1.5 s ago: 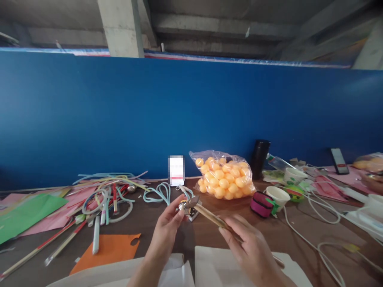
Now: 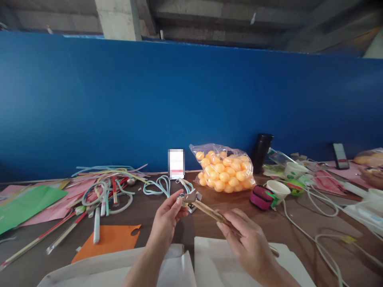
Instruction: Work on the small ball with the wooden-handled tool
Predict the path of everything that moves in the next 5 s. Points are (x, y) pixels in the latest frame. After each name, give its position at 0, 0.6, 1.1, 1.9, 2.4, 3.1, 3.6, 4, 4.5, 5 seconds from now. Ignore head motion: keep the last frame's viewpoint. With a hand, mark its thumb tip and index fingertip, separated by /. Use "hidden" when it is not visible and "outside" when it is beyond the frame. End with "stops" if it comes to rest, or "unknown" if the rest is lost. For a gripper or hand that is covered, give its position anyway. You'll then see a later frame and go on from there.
small orange ball studded with metal tacks: (182, 201) (182, 201) (181, 200) (182, 201) (174, 197) (177, 199) (179, 200) stops
wooden-handled hammer: (223, 220) (223, 221) (222, 219) (223, 221) (228, 224) (228, 239) stops
left hand: (182, 198)/(183, 190) (181, 197)/(180, 191) (178, 196)/(179, 189) (177, 197)/(179, 195) (171, 195)/(172, 192) (175, 195)/(176, 193) (176, 195)/(176, 193) (177, 195)/(177, 193) stops
right hand: (224, 224)/(217, 213) (223, 223)/(216, 215) (224, 224)/(217, 213) (221, 224)/(215, 214) (227, 227)/(220, 222) (215, 220)/(210, 223) (192, 202)/(191, 203) stops

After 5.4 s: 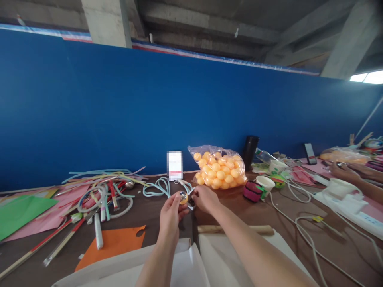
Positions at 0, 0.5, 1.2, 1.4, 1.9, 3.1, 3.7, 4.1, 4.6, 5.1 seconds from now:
small orange ball studded with metal tacks: (183, 198) (185, 197) (195, 201) (197, 201) (197, 202) (197, 202) (195, 202) (195, 203) stops
left hand: (180, 194)/(180, 193) (181, 196)/(183, 192) (191, 200)/(191, 191) (192, 201)/(193, 192) (193, 202)/(194, 192) (194, 206)/(193, 190) stops
right hand: (194, 196)/(193, 198) (199, 195)/(200, 196) (202, 200)/(201, 201) (203, 200)/(202, 200) (205, 201)/(202, 201) (206, 200)/(204, 200) (204, 201)/(203, 202) (204, 202)/(203, 202) (204, 202)/(203, 203) (204, 203)/(206, 207)

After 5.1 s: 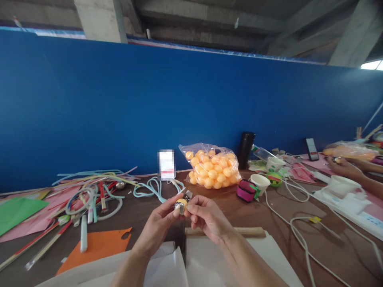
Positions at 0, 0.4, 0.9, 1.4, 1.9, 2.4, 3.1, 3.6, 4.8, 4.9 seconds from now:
small orange ball studded with metal tacks: (181, 207) (181, 207) (183, 210) (183, 211) (175, 201) (170, 198) stops
wooden-handled hammer: (217, 232) (217, 232) (217, 232) (217, 232) (215, 233) (213, 224) (210, 210) stops
left hand: (178, 209)/(180, 192) (178, 211)/(182, 195) (180, 212)/(184, 198) (180, 213)/(184, 199) (170, 202)/(174, 189) (166, 199)/(168, 187) (169, 200)/(171, 190) stops
right hand: (188, 206)/(191, 210) (188, 206)/(192, 210) (187, 208)/(191, 210) (186, 209)/(192, 210) (214, 232)/(212, 225) (217, 227)/(209, 223) (206, 210)/(200, 205) stops

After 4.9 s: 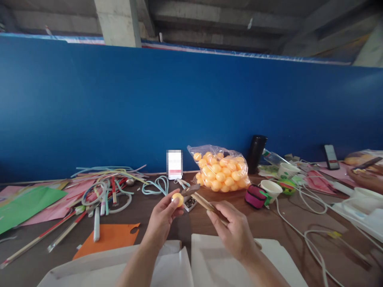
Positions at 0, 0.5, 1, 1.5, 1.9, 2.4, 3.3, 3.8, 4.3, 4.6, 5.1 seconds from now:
left hand: (178, 198)/(179, 190) (179, 198)/(180, 193) (178, 197)/(180, 195) (178, 196)/(180, 196) (177, 196)/(179, 196) (176, 195)/(178, 197) (176, 195)/(177, 198) (177, 196)/(178, 196) (177, 196)/(177, 196) (177, 196)/(177, 196) (173, 194)/(174, 197)

